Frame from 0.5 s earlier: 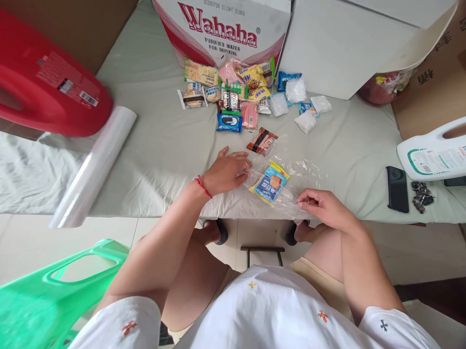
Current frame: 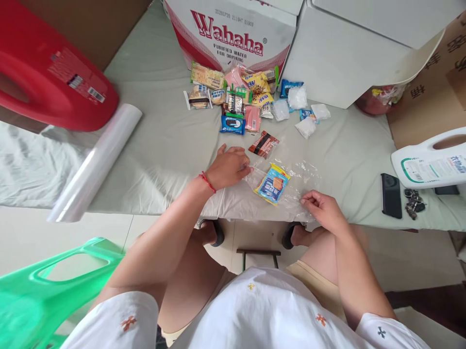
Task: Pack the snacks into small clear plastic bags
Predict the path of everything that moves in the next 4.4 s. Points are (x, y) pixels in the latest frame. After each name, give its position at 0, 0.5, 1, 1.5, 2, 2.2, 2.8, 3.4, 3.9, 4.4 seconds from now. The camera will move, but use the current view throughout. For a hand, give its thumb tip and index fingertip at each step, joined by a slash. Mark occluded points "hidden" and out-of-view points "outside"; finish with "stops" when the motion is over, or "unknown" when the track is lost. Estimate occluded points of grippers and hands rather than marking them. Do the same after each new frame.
clear plastic film sheet: (289, 182) (289, 179) (289, 177) (264, 174) (257, 176) (258, 176) (258, 178) (266, 191) (263, 191) (254, 181)
blue and yellow cracker packet: (273, 183) (273, 183) (273, 183) (266, 189) (264, 189) (264, 189) (264, 189) (264, 189) (264, 189) (257, 190)
left hand: (251, 169)/(249, 172) (261, 168)/(261, 147) (262, 158)/(258, 160) (261, 156)/(256, 158) (252, 171)/(250, 165) (247, 164)/(246, 164) (254, 163)/(245, 162) (249, 163)/(244, 162) (250, 161)/(246, 160) (255, 155)/(252, 158)
right hand: (300, 200)/(302, 204) (310, 172)/(311, 167) (298, 160)/(303, 161) (278, 199)/(268, 197) (277, 201)/(265, 199) (276, 202)/(265, 201) (276, 201)/(264, 202) (292, 231)/(286, 218) (287, 216)/(276, 216) (252, 174)/(250, 173)

